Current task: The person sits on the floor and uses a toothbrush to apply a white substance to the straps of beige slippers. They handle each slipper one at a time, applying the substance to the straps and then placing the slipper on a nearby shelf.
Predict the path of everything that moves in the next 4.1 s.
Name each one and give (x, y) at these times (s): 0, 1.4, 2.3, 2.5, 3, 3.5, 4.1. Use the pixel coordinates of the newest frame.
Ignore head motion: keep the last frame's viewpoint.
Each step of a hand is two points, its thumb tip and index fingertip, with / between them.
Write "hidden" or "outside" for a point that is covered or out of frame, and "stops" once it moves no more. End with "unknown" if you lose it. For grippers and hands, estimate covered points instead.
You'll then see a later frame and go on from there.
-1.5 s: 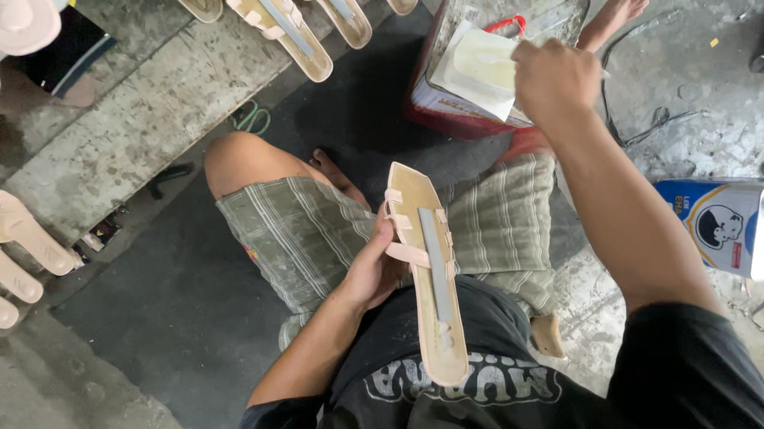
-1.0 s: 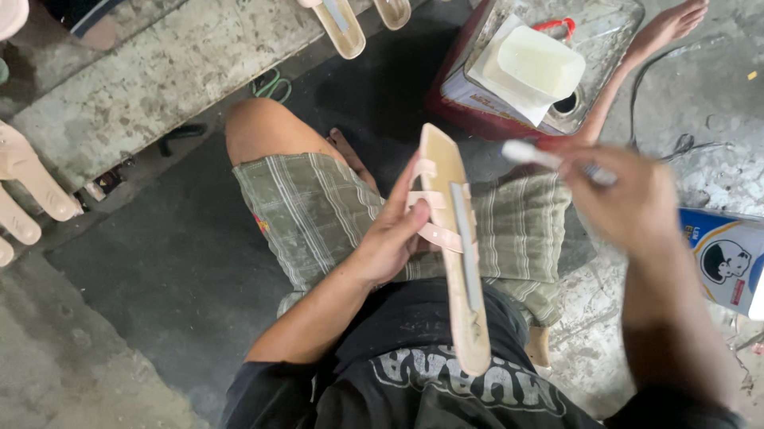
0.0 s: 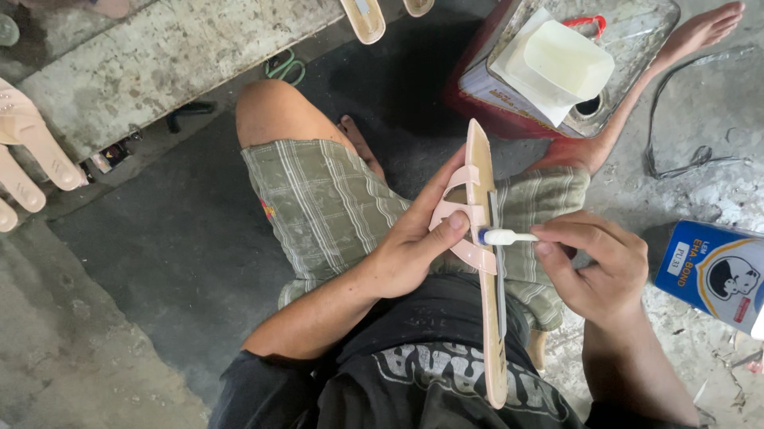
beige strapped slipper: (483, 260) (479, 266) (473, 245) (469, 242) (517, 193) (466, 167) (439, 195)
white and blue toothbrush: (530, 237) (529, 277) (532, 273) (529, 281) (628, 315) (609, 96) (620, 109)
left hand: (465, 217)/(468, 151) (471, 271)/(452, 168) (467, 254)/(436, 153) (461, 240)/(426, 147) (469, 209)/(427, 118) (476, 233)/(449, 144) (459, 217)/(429, 166)
right hand: (537, 236)/(544, 226) (532, 273)/(544, 264) (545, 277)/(555, 265) (538, 287)/(547, 274) (577, 253)/(599, 259) (614, 114)/(618, 102) (637, 121)/(627, 114)

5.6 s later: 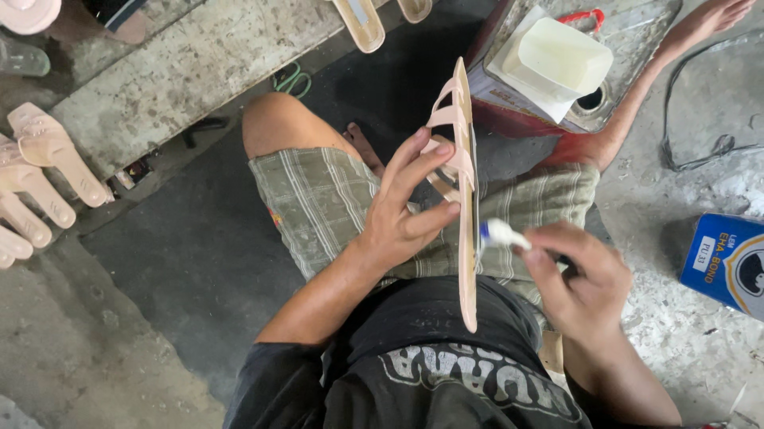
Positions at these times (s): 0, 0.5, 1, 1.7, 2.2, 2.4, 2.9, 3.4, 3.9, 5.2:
beige strapped slipper: (463, 193) (467, 187) (468, 180) (507, 217) (507, 233) (503, 231) (494, 227) (498, 232) (455, 210) (483, 176)
white and blue toothbrush: (525, 243) (512, 257) (518, 273) (548, 198) (548, 215) (549, 230) (540, 267) (547, 256) (590, 153) (519, 206)
left hand: (459, 203)/(455, 201) (462, 198)/(457, 191) (470, 195)/(460, 168) (501, 282)/(502, 178) (497, 302)/(501, 171) (492, 298)/(494, 165) (486, 284)/(482, 163) (493, 283)/(490, 165) (429, 221)/(437, 188) (470, 232)/(479, 209)
right hand: (527, 250)/(531, 236) (519, 263)/(520, 251) (516, 276)/(521, 267) (552, 209)/(558, 197) (552, 222)/(559, 211) (549, 233)/(557, 224) (542, 263)/(549, 253) (550, 256)/(561, 247) (602, 179)/(602, 166) (527, 218)/(530, 207)

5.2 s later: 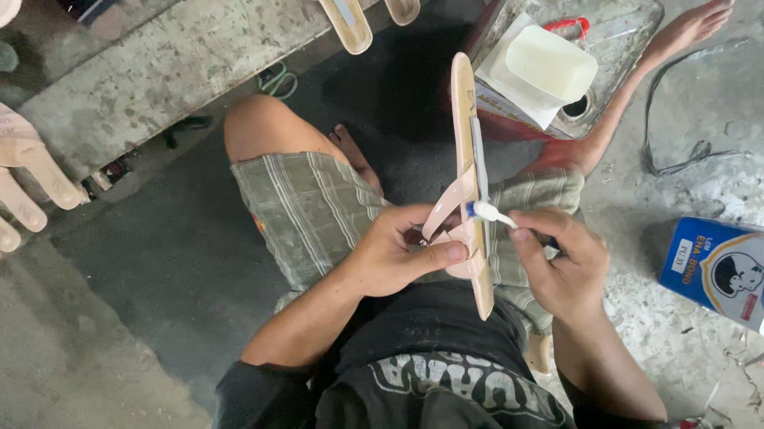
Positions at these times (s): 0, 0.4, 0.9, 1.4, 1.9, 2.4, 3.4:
beige strapped slipper: (470, 191) (470, 192) (470, 196) (466, 195) (448, 176) (437, 236) (404, 95)
white and blue toothbrush: (509, 222) (516, 238) (517, 253) (517, 275) (512, 275) (558, 133) (542, 119)
left hand: (457, 251)/(466, 225) (456, 254)/(467, 230) (457, 259)/(467, 237) (452, 255)/(464, 233) (439, 240)/(447, 210) (483, 271)/(483, 221) (354, 80)/(354, 37)
right hand: (517, 234)/(519, 223) (524, 244)/(530, 236) (525, 251)/(530, 242) (525, 269)/(530, 261) (525, 274)/(526, 263) (535, 205)/(500, 182) (529, 106)/(516, 115)

